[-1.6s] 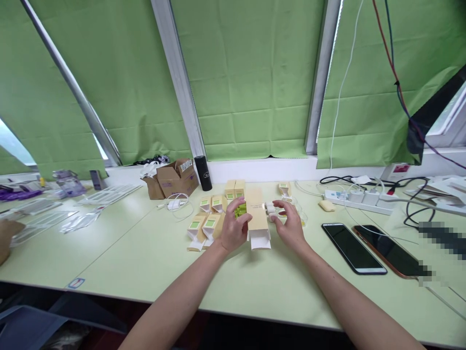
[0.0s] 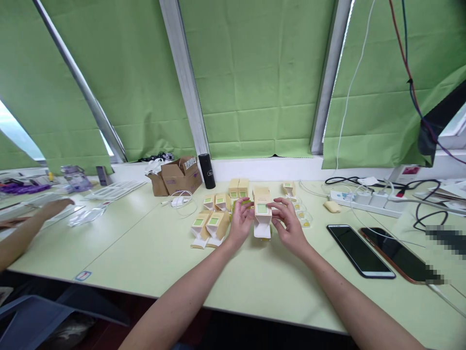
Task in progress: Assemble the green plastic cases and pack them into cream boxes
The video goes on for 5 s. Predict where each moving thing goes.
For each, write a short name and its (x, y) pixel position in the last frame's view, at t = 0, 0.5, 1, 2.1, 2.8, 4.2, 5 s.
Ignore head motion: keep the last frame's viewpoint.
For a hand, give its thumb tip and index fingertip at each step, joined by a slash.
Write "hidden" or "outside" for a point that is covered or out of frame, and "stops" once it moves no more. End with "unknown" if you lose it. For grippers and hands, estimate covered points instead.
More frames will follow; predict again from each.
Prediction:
left hand: (254, 209)/(250, 200) (263, 220)/(260, 206) (261, 215)/(258, 204) (264, 227)/(262, 201) (263, 221)/(260, 205) (259, 215)/(255, 205) (263, 217)/(256, 206)

